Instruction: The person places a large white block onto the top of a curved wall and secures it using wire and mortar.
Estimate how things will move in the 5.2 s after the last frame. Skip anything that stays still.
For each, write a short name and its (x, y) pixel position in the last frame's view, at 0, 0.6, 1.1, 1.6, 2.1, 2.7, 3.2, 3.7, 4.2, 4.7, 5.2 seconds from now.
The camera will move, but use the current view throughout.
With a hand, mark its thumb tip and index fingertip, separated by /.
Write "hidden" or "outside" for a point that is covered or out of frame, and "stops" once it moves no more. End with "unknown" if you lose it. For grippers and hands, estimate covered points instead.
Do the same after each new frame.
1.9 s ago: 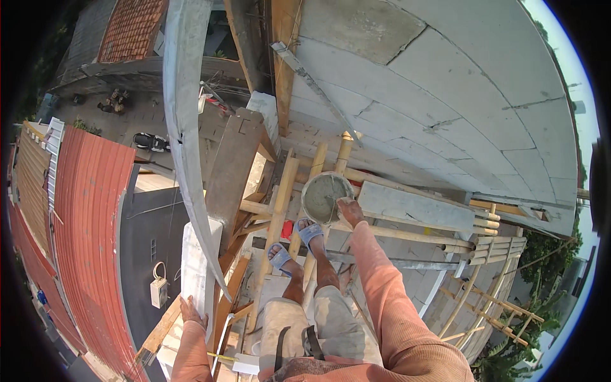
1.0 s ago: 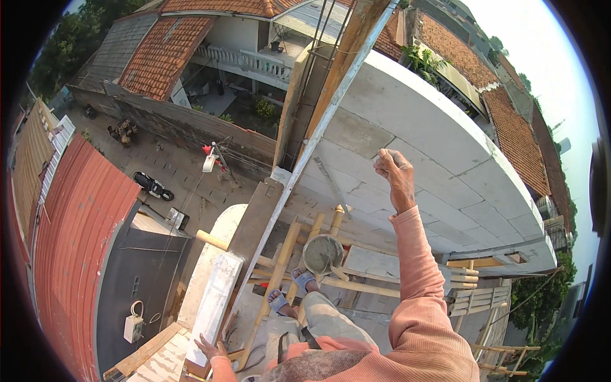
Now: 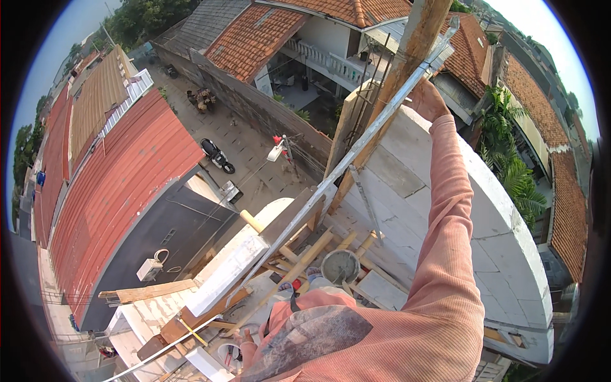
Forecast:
left hand: (242, 321)/(232, 321) (360, 75)/(354, 75) (372, 78)/(369, 79) (378, 72)/(374, 71) (380, 87)/(379, 84) (384, 85)/(380, 86) (380, 89)/(377, 89) (380, 92)/(377, 96) (372, 94)/(370, 98) (275, 146)/(277, 144) (216, 224)/(219, 221)
right hand: (414, 70)/(401, 71) (400, 78)/(396, 78) (401, 80)/(397, 81) (406, 82)/(401, 84) (401, 80)/(396, 82) (413, 88)/(409, 86) (410, 90)/(404, 88) (407, 96)/(403, 93) (389, 88)/(388, 85) (397, 92)/(395, 88) (412, 88)/(411, 80)

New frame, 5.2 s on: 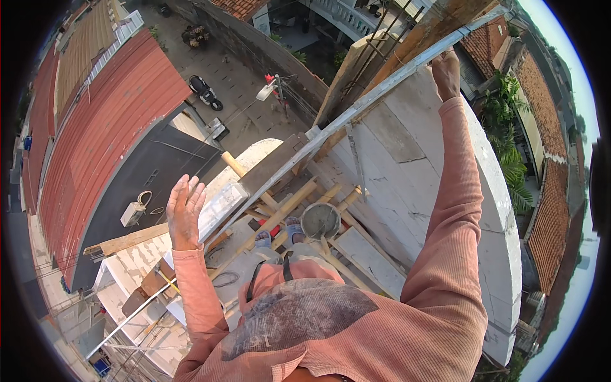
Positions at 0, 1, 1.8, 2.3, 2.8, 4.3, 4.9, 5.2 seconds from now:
thin tie wire with white string: hidden (389, 58) (402, 51) (389, 22) (425, 12) hidden (338, 162) (350, 163)
left hand: (184, 180)/(190, 174) (389, 53)/(380, 58) (405, 45)/(391, 53) (385, 0)/(376, 4) outside outside (300, 134)/(328, 140) (342, 181)/(345, 179)
right hand: (432, 50)/(431, 41) (388, 66)/(385, 57) (404, 69)/(410, 60) (453, 91)/(450, 87) (451, 44)/(441, 36) (474, 41)/(470, 35) (499, 147)/(502, 143) (369, 169)/(368, 162)

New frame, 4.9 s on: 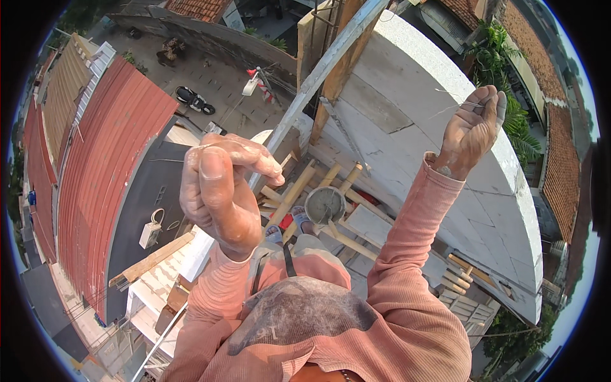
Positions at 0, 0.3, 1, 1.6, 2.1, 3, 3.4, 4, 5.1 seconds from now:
thin tie wire with white string: (285, 160) (323, 148) (293, 206) (293, 229) (304, 207) (322, 180) (313, 158) (307, 127) (315, 104)
left hand: (208, 155)/(252, 146) (317, 171)/(324, 166) (284, 181)/(292, 179) (295, 204)/(298, 200) (298, 207)/(306, 213) (318, 182)/(319, 184) (311, 153)/(309, 152) (304, 121)/(307, 117) (309, 100)/(311, 98)
right hand: (494, 100)/(497, 95) (344, 151)/(343, 143) (296, 222)/(302, 213) (297, 246)/(299, 241) (314, 192)/(312, 184) (328, 169)/(332, 167) (323, 153)/(326, 152) (316, 145)/(316, 144) (328, 126)/(329, 121)

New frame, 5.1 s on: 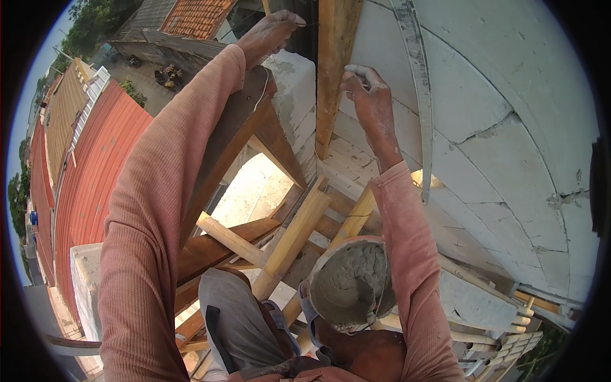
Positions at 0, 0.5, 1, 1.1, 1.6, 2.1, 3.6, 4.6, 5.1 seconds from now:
thin tie wire with white string: (309, 26) (304, 20) (302, 29) (302, 30) (303, 30) (292, 25) (318, 33) (317, 52) (321, 57)
left hand: (293, 19)/(299, 23) (284, 17)/(292, 12) (287, 22)/(291, 16) (288, 23)/(291, 19) (292, 24)/(292, 18) (284, 14)/(281, 14) (314, 29)/(301, 30) (298, 23)/(284, 22) (309, 31)/(294, 32)
right hand: (350, 74)/(348, 68) (356, 73)/(354, 70) (358, 80)/(356, 78) (356, 82)/(355, 80) (348, 83)/(349, 82) (350, 79)/(350, 79) (326, 37)/(334, 41) (336, 70)/(337, 65) (338, 76)/(338, 73)

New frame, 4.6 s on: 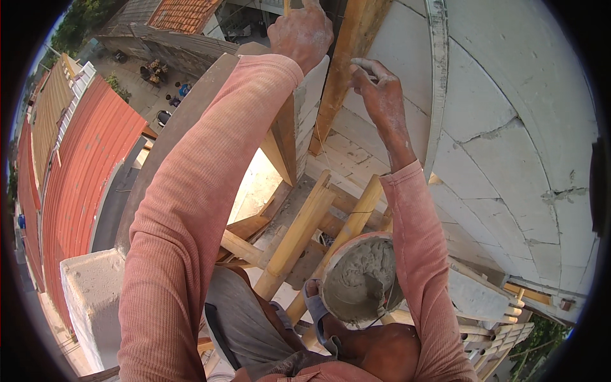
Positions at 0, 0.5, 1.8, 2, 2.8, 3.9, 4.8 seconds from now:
thin tie wire with white string: (334, 46) (338, 51) (320, 38) (329, 41) (321, 44) (285, 27) (325, 39)
left hand: (318, 15)/(302, 13) (329, 25)/(311, 24) (333, 6)/(328, 9) (334, 12)/(331, 12) (325, 2)/outside outside (316, 31)/(327, 29)
right hand: (353, 66)/(352, 61) (354, 72)/(353, 68) (366, 69)/(365, 66) (370, 63)/(369, 60) (372, 62)/(370, 58) (371, 54)/(369, 50) (358, 31)/(348, 24)

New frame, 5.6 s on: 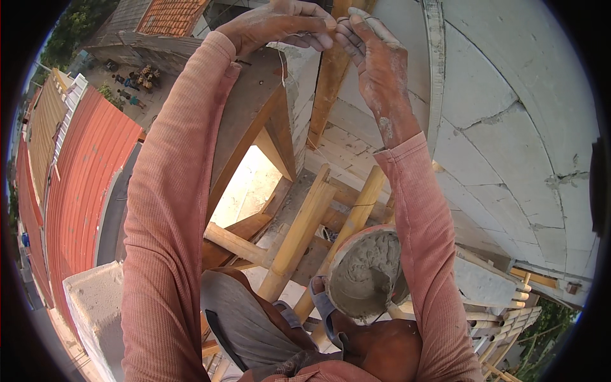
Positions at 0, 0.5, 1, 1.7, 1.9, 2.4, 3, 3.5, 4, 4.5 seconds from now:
thin tie wire with white string: (334, 26) (334, 25) outside (320, 5) outside outside (316, 3) (325, 6) (329, 9) (325, 13)
left hand: (331, 24)/(327, 27) (333, 20)/(326, 23) outside (315, 1)/outside outside outside outside/(291, 2) outside/(305, 4) outside/(319, 3) outside
right hand: (360, 15)/(350, 10) (353, 19)/(349, 16) (343, 22)/(344, 18) (331, 11)/(333, 2) (332, 11)/(336, 0) (356, 25)/(356, 18) (366, 39)/(364, 32) (361, 42)/(359, 35) (361, 45)/(359, 38) (362, 47)/(360, 40)

